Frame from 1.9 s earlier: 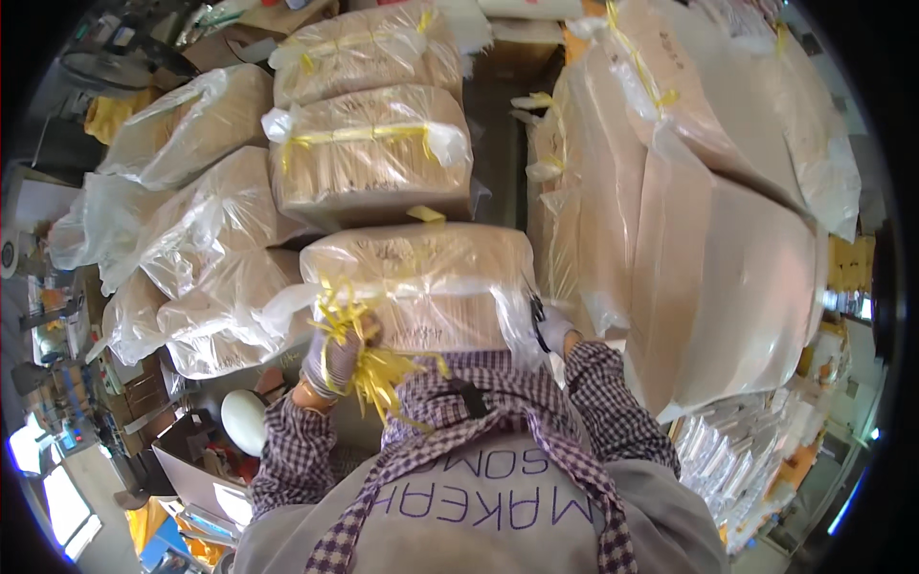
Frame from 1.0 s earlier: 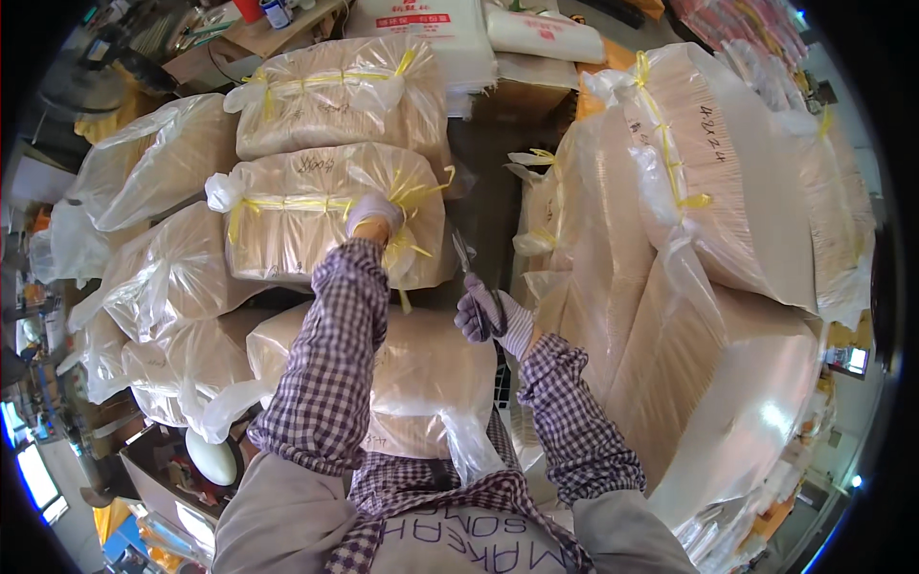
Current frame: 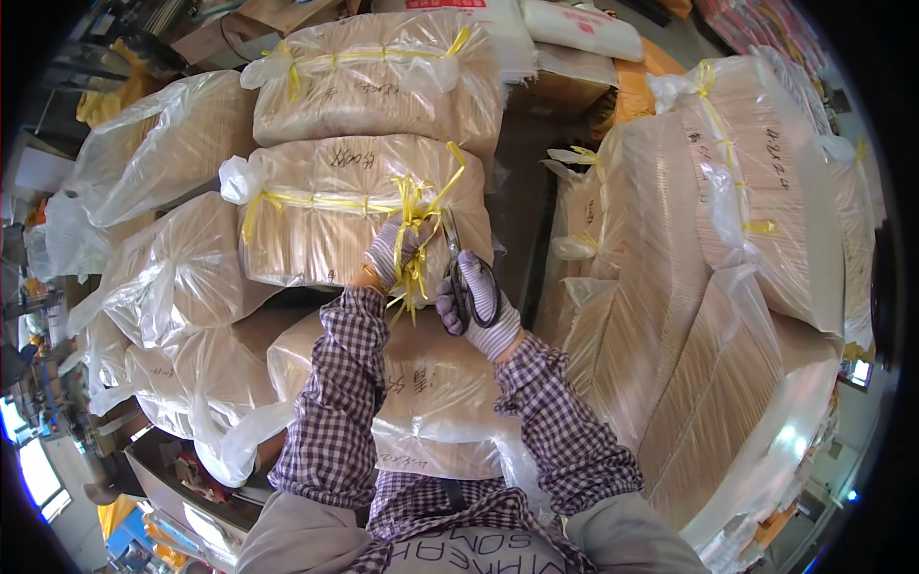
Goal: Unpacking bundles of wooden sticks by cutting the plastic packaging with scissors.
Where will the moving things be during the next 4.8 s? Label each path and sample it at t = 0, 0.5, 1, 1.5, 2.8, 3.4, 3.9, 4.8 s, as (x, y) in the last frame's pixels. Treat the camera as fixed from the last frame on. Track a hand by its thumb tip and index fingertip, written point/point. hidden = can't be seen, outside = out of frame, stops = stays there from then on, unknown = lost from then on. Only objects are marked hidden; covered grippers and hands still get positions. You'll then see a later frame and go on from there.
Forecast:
black-handled scissors: (458, 265) (475, 284) (562, 343) (562, 204) (425, 222) (371, 234) (456, 223) (431, 187)
bunch of yellow plastic ties: (412, 232) (427, 235) (433, 220) (402, 289) (362, 308) (377, 327) (340, 312) (357, 244)
left hand: (436, 221)/(438, 217) (447, 227)/(445, 226) (434, 183)/(442, 197) (374, 257)/(394, 262) (338, 269)/(353, 275) (361, 293)/(373, 305) (320, 278)/(331, 281) (346, 216)/(340, 225)
right hand: (468, 249)/(447, 287) (479, 244)/(467, 282) (575, 319)/(547, 360) (551, 194)/(554, 230) (410, 230)/(445, 243) (359, 238)/(369, 250) (447, 208)/(449, 242) (410, 193)/(422, 217)

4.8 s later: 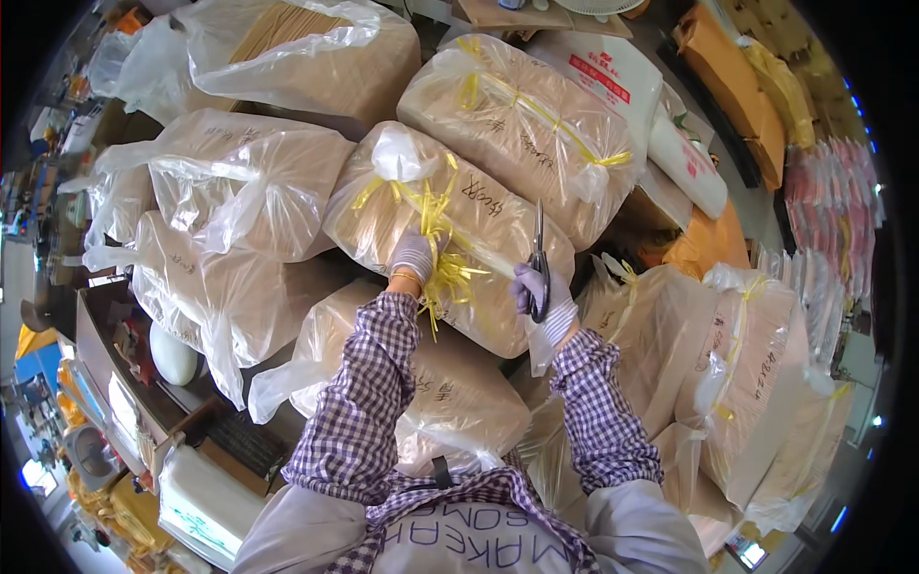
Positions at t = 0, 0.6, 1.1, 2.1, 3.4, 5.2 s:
black-handled scissors: (538, 265) (523, 286) (537, 289) (473, 253) (491, 286) (402, 209)
bunch of yellow plastic ties: (441, 258) (464, 237) (423, 267) (409, 278) (330, 260) (390, 197)
left hand: (447, 233)/(433, 232) (464, 229)/(441, 231) (413, 237)/(421, 245) (398, 246)/(408, 257) (320, 244)/(328, 240) (397, 199)/(400, 205)
right hand: (522, 260)/(517, 281) (504, 289)/(504, 297) (523, 292)/(519, 301) (464, 242)/(471, 277) (489, 274)/(481, 300) (385, 179)/(387, 214)

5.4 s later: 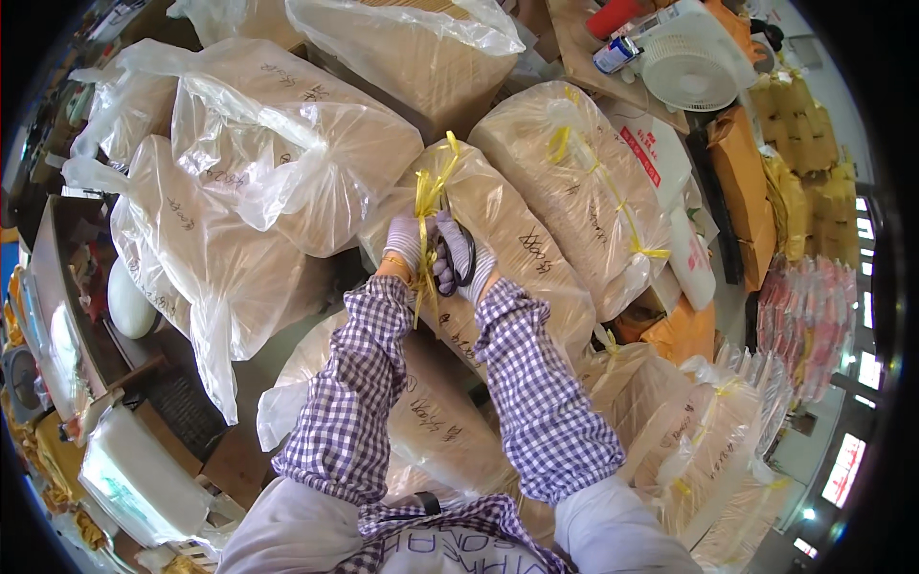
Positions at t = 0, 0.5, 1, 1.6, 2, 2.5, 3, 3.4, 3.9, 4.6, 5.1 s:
black-handled scissors: (452, 241) (441, 232) (452, 245) (454, 235) (538, 313) (561, 437) (563, 464) (568, 468) (631, 382) (615, 347) (631, 307)
bunch of yellow plastic ties: (427, 215) (413, 214) (426, 222) (434, 223) (409, 234) (434, 204) (393, 186) (404, 244) (580, 251) (625, 238) (617, 240)
plastic-wrapped bundle of wooden sticks: (485, 258) (474, 254) (484, 260) (488, 255) (482, 266) (493, 274) (480, 274) (505, 287) stops
left hand: (434, 218)/(433, 222) (431, 219)/(432, 230) (437, 220)/(436, 227) (436, 218)/(439, 228) (406, 208)/(425, 216) (428, 155)/(412, 159) (377, 134)/(386, 145) (408, 208)/(413, 218) (601, 231)/(593, 231) (615, 246)/(606, 229) (620, 260)/(603, 259)
right hand: (443, 211)/(440, 245) (458, 198)/(437, 239) (453, 212)/(448, 251) (454, 197)/(445, 239) (567, 286)/(523, 318) (569, 429)/(543, 449) (572, 457)/(548, 470) (570, 463)/(552, 473) (632, 373)/(615, 389) (615, 340)/(601, 354) (648, 298)/(619, 307)

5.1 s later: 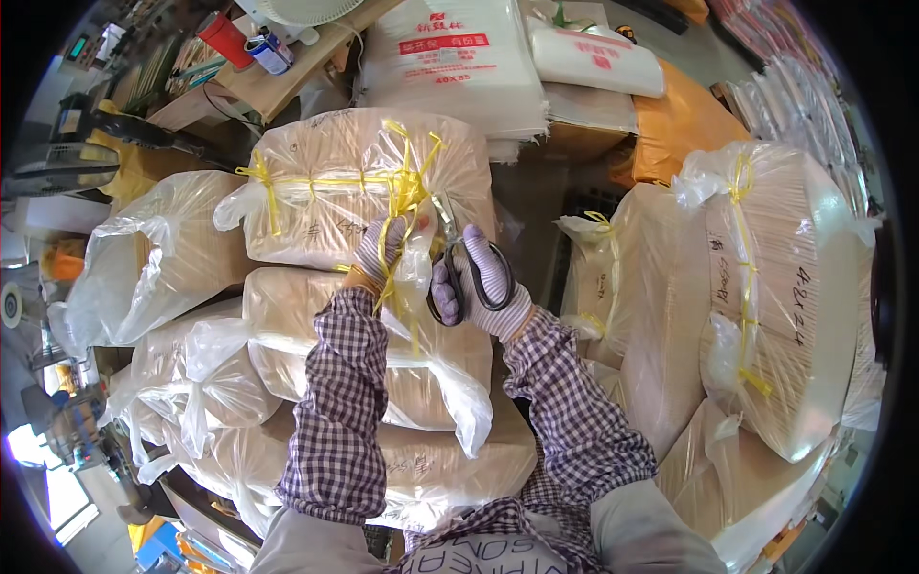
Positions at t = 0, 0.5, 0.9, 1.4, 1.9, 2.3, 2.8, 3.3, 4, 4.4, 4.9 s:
black-handled scissors: (461, 258) (446, 256) (452, 253) (567, 354) (634, 293) (599, 362) (605, 301) (421, 205) (404, 206) (432, 184) (430, 210)
bunch of yellow plastic ties: (406, 198) (403, 204) (409, 202) (450, 159) (431, 218) (446, 156) (421, 244) (357, 255) (365, 264) (320, 278) (362, 181)
left hand: (423, 215)/(424, 222) (417, 219)/(418, 223) (422, 214)/(426, 219) (458, 155)/(441, 166) (411, 186)/(432, 185) (450, 164)/(431, 172) (402, 211)/(418, 216) (337, 226)/(351, 223) (359, 246)/(369, 247) (294, 254)/(308, 253) (344, 179)/(347, 176)
right hand: (476, 223)/(443, 276) (449, 221)/(432, 266) (444, 227)/(444, 270) (581, 339)/(557, 379) (634, 283)/(618, 320) (602, 349)/(588, 381) (600, 288)/(596, 325) (401, 219)/(433, 226) (374, 203)/(392, 209) (412, 165)/(431, 194) (417, 192)/(433, 231)

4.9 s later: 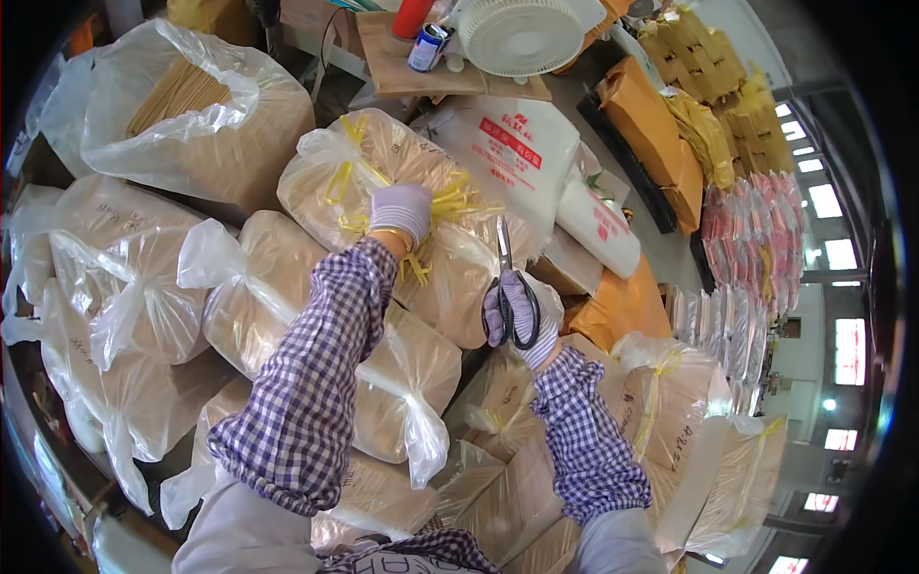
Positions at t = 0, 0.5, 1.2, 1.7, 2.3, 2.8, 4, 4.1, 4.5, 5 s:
black-handled scissors: (508, 287) (478, 271) (404, 227) (394, 234) (393, 231) (401, 226) (362, 208) (362, 209) (350, 206) (430, 275)
bunch of yellow plastic ties: (428, 215) (378, 223) (349, 234) (329, 285) (310, 183) (327, 214) (331, 216) (331, 216) (326, 216) (324, 228)
left hand: (419, 203)/(417, 201) (377, 193)/(382, 191) (342, 204)/(355, 210) (314, 255)/(325, 271) (338, 143)/(328, 161) (327, 201)/(323, 196) (331, 202)/(334, 193) (332, 202)/(335, 193) (329, 201)/(334, 194) (307, 200)/(315, 199)
right hand: (512, 271)/(495, 301) (473, 256)/(463, 272) (386, 202)/(384, 227) (382, 213)/(384, 233) (387, 214)/(387, 241) (400, 200)/(397, 229) (349, 177)/(349, 201) (342, 184)/(343, 203) (330, 188)/(340, 211) (413, 261)/(420, 284)

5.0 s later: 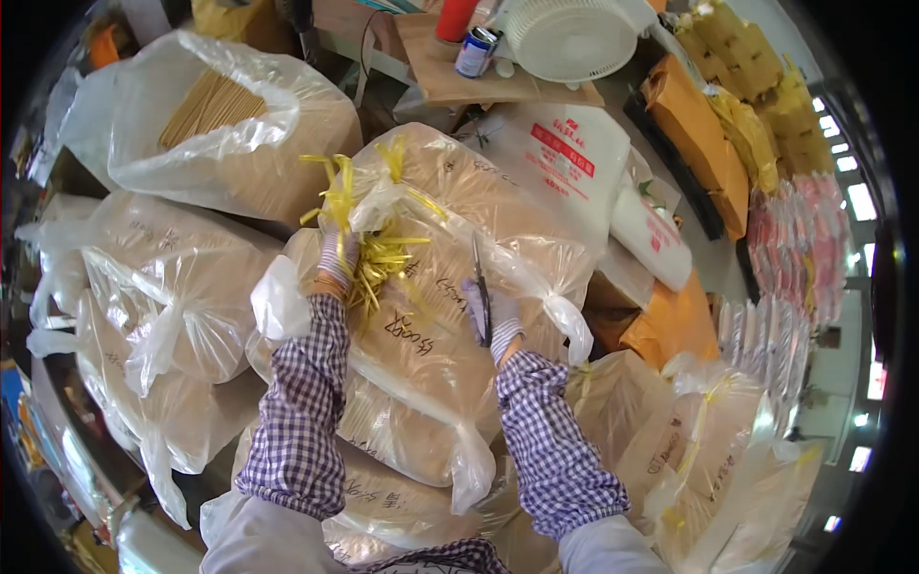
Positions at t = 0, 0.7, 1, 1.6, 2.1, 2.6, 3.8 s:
black-handled scissors: (481, 294) (441, 288) (463, 294) (460, 231) (409, 324) (347, 375) (415, 531)
bunch of yellow plastic ties: (366, 241) (345, 204) (352, 256) (352, 520) (317, 537) (327, 557) outside
plastic-wrapped bundle of wooden sticks: (391, 359) (391, 359) (391, 359) (391, 359) (391, 359) (361, 382) (343, 440)
plastic-wrapped bundle of wooden sticks: (467, 230) (449, 235) (471, 241) (448, 235) (449, 253) (456, 290) (456, 290)
plastic-wrapped bundle of wooden sticks: (370, 499) (370, 499) (370, 499) (370, 499) (370, 499) (370, 499) (344, 512)
left hand: (347, 212)/(356, 209) (356, 167)/(342, 160) (358, 209)/(360, 220) (352, 506)/(356, 514) (308, 520)/(318, 527) (319, 543)/(329, 549) outside
right hand: (463, 279)/(470, 303) (425, 276)/(427, 308) (450, 281)/(451, 300) (461, 235)/(475, 216) (410, 336)/(423, 318) (360, 368)/(360, 356) (408, 532)/(419, 528)

